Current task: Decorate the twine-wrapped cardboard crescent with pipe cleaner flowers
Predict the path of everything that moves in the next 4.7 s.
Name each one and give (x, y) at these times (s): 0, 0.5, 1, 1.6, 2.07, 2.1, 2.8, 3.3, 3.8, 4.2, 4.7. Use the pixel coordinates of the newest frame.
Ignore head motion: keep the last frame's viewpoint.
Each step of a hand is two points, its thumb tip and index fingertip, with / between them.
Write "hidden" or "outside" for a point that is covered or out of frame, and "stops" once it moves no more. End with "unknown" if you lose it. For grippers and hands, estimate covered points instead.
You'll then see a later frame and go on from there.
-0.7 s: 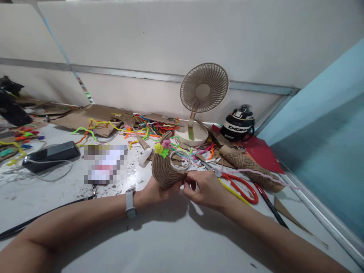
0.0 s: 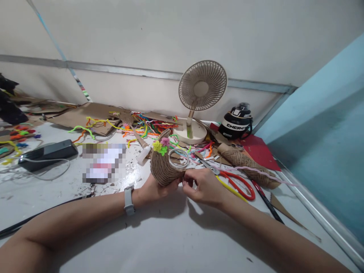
twine-wrapped cardboard crescent with flowers: (162, 173) (162, 173) (160, 171) (160, 171) (159, 170) (158, 167) (156, 163) (159, 155) (159, 158) (153, 168) (166, 182)
left hand: (178, 181)/(184, 174) (180, 180)/(186, 173) (180, 179)/(184, 172) (179, 180)/(183, 173) (179, 177)/(182, 171) (179, 175)/(181, 170) (176, 169)/(179, 166) (175, 163)/(174, 157) (156, 141)/(164, 142) (166, 167)/(167, 168) (173, 161)/(177, 159)
right hand: (186, 182)/(187, 186) (186, 182)/(188, 186) (186, 180)/(189, 186) (186, 181)/(187, 186) (189, 178)/(192, 184) (190, 177)/(193, 183) (192, 164)/(195, 169) (185, 163)/(189, 171) (181, 169)/(184, 176) (213, 207)/(214, 212) (186, 166)/(180, 163)

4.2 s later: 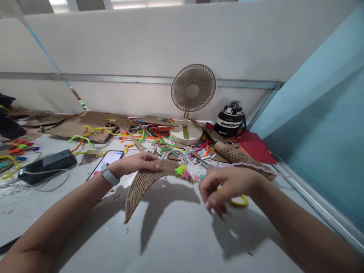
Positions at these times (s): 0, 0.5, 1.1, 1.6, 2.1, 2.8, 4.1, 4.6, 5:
twine-wrapped cardboard crescent with flowers: (151, 171) (164, 184) stops
white tape roll: (176, 157) (175, 157) (191, 137) (198, 143) (195, 144) (171, 155) (163, 169) (155, 178) (155, 180)
left hand: (162, 168)/(164, 170) (170, 163)/(174, 161) (166, 156)/(169, 159) (171, 156)/(173, 156) (188, 154)/(188, 161) (169, 171)/(167, 176) (141, 196)/(139, 200) (138, 204)/(136, 209) (141, 202)/(136, 207)
right hand: (206, 203)/(210, 208) (184, 167)/(178, 164) (195, 145)/(196, 144) (201, 140)/(203, 139) (190, 152)/(192, 147) (174, 167)/(173, 148) (152, 181)/(159, 159) (147, 192)/(150, 192) (148, 192)/(148, 194)

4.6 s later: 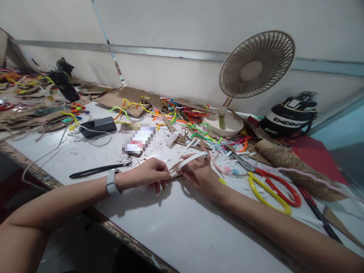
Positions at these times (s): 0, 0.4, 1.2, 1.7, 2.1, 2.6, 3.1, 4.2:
white tape roll: (192, 159) (191, 160) (191, 161) (192, 162) (192, 161) (193, 163) (192, 160) (185, 152)
left hand: (171, 177)/(168, 181) (173, 176)/(167, 180) (173, 177)/(169, 181) (174, 176)/(166, 181) (173, 175)/(165, 181) (172, 178)/(165, 183) (169, 178)/(170, 176) (175, 172)/(179, 165)

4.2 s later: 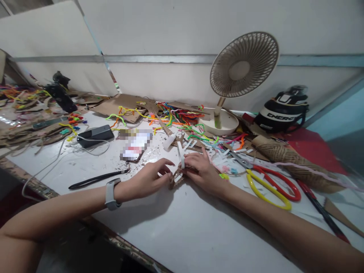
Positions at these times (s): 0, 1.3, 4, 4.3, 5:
white tape roll: (181, 155) (204, 162) (200, 163) (201, 163) (198, 155)
red and yellow handled scissors: (256, 172) (256, 172) (258, 202) (257, 202) (254, 199)
left hand: (172, 176)/(176, 168) (206, 178)/(207, 177) (204, 180)/(206, 180) (205, 180)/(206, 180) (202, 172)/(205, 172)
right hand: (182, 170)/(181, 169) (234, 172)/(225, 167) (256, 222)/(266, 208) (254, 222)/(262, 209) (249, 217)/(257, 205)

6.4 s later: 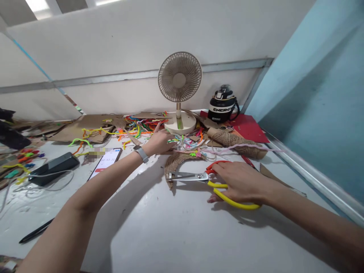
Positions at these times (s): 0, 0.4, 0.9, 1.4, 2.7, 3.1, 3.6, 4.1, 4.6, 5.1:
twine-wrapped cardboard crescent with flowers: (176, 160) (176, 160) (176, 164) (176, 170) (177, 164) (177, 165) (176, 166) (178, 163) stops
red and yellow handled scissors: (213, 178) (213, 178) (212, 172) (219, 158) (213, 156) stops
left hand: (174, 142)/(174, 144) (163, 156)/(165, 154) (169, 168)/(169, 157) (157, 173)/(164, 163) (156, 171)/(160, 154) (155, 167)/(161, 155) (155, 168)/(160, 159) (155, 166)/(157, 165) (153, 164)/(156, 172) (150, 160)/(155, 171)
right hand: (209, 199)/(212, 176) (211, 197)/(210, 174) (211, 186)/(212, 168) (218, 161)/(220, 155) (167, 169)/(166, 159) (167, 170)/(166, 159) (167, 172)/(163, 158) (167, 168)/(165, 156) (168, 169)/(166, 156) (169, 166)/(167, 154)

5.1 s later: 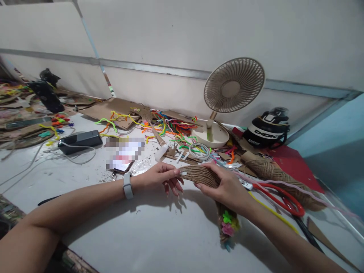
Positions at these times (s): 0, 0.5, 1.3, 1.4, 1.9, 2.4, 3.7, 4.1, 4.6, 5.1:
twine-wrapped cardboard crescent with flowers: (212, 181) (203, 196) (178, 215) (179, 221) (181, 226) (182, 218) (183, 222) (183, 222) (184, 223) (187, 218)
left hand: (181, 170)/(181, 183) (182, 170)/(183, 176) (187, 186)/(186, 190) (189, 192)/(186, 197) (190, 198)/(187, 200) (190, 200)/(195, 190) (192, 204)/(195, 194) (191, 205)/(195, 193) (191, 204)/(195, 193) (187, 193)/(194, 182)
right hand: (199, 183)/(198, 168) (190, 182)/(194, 176) (189, 187)/(191, 195) (194, 178)/(196, 189) (191, 180)/(198, 191) (200, 175)/(198, 174) (194, 182)/(193, 179) (194, 182)/(193, 177) (195, 183)/(191, 179) (198, 177)/(203, 180)

